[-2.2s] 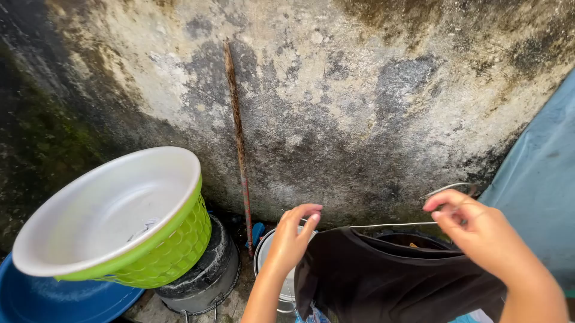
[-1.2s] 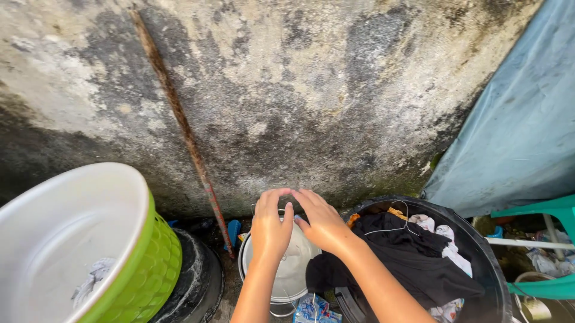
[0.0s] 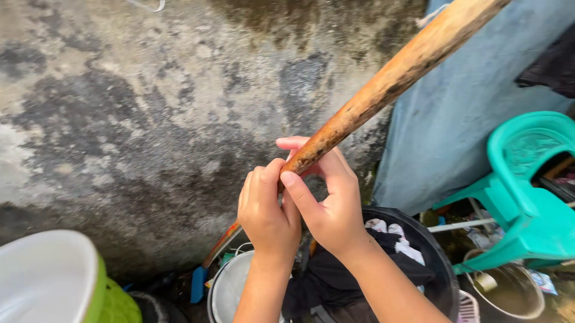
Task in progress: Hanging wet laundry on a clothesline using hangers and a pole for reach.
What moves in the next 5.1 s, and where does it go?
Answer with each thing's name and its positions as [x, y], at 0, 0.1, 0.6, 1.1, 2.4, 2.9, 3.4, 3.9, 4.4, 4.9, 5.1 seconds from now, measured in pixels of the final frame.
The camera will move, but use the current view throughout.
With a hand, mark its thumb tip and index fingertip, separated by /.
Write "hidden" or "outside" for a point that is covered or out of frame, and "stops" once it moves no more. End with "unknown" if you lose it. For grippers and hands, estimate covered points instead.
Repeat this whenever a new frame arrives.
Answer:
long wooden pole with red markings: [314, 151] [425, 150] outside outside outside outside hidden hidden hidden hidden hidden
left hand: [289, 175]/[282, 161] [365, 178]/[362, 158] outside outside unknown
right hand: [287, 172]/[287, 142] [376, 171]/[381, 139] outside unknown

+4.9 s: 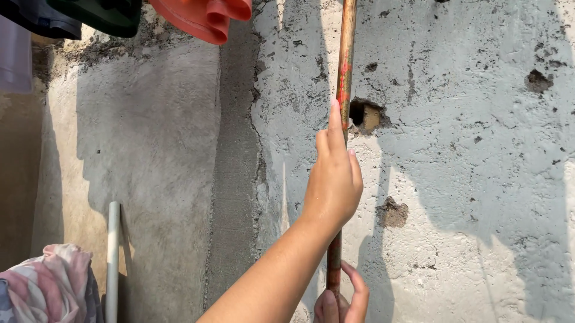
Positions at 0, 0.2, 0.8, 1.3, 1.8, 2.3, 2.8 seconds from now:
long wooden pole with red markings: [343, 99] [376, 19] outside outside outside outside outside
left hand: [350, 152]/[327, 103] [380, 85]/[358, 24] outside unknown
right hand: [331, 291]/[346, 268] [361, 175]/[372, 149] outside outside outside outside outside

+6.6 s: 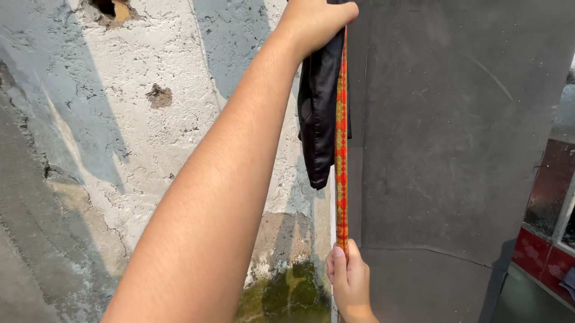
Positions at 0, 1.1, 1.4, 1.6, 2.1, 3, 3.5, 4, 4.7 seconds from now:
long wooden pole with red markings: [341, 135] outside outside outside outside outside outside outside outside
small black garment on a hanger: [322, 103] outside outside outside outside outside outside outside outside
left hand: [348, 17]/[341, 13] outside outside outside outside outside outside outside outside
right hand: [336, 247]/[332, 253] outside outside outside [230, 9]/outside outside outside outside [210, 128]/[205, 131]

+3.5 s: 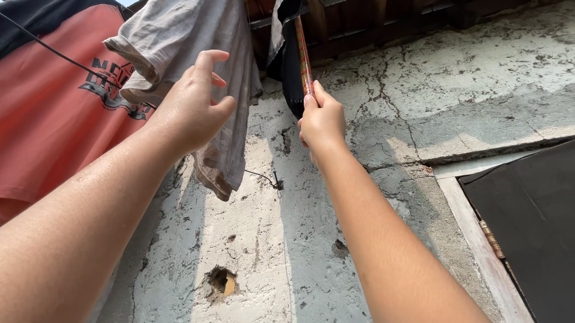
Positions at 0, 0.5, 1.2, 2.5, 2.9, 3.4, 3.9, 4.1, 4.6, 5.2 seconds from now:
long wooden pole with red markings: [303, 56] [304, 92] [278, 276] hidden hidden hidden hidden hidden hidden hidden
small black garment on a hanger: [287, 54] [301, 62] [314, 153] hidden hidden hidden hidden hidden hidden hidden
left hand: [228, 102]/[222, 54] [239, 134]/[232, 100] [304, 266]/[269, 250] unknown
right hand: [306, 98]/[313, 82] [305, 157]/[315, 135] outside unknown

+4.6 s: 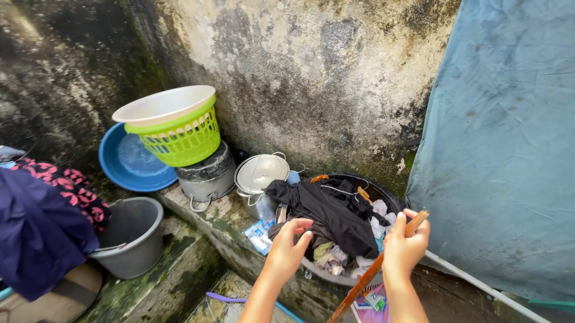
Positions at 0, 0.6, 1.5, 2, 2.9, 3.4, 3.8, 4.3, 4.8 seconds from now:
long wooden pole with red markings: [373, 272] [363, 251] [363, 280] [363, 289] outside hidden hidden hidden hidden
black T-shirt on a wire hanger: [328, 214] [328, 214] [317, 227] [305, 214] outside hidden hidden hidden hidden
left hand: [310, 234]/[309, 223] [312, 199]/[313, 195] [310, 206]/[311, 198] [311, 199]/[310, 200] [286, 317]/[297, 304] unknown
right hand: [402, 212]/[407, 211] [364, 228]/[368, 218] [363, 264]/[361, 258] [374, 278]/[370, 265] outside unknown

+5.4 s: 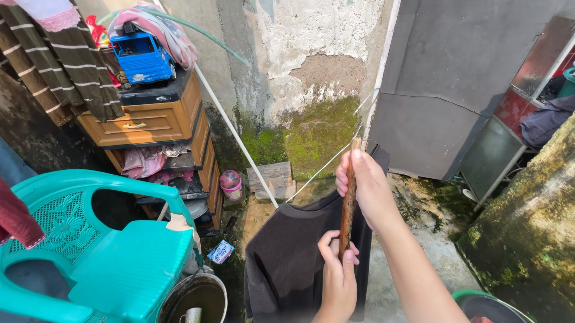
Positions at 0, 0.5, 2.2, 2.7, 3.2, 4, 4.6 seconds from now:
long wooden pole with red markings: [347, 224] [360, 125] outside outside outside outside outside
black T-shirt on a wire hanger: [296, 265] [337, 159] outside outside outside outside outside
left hand: [351, 250]/[339, 233] [354, 135]/[367, 146] outside outside outside outside outside
right hand: [355, 152]/[343, 168] [369, 81]/[359, 85] unknown

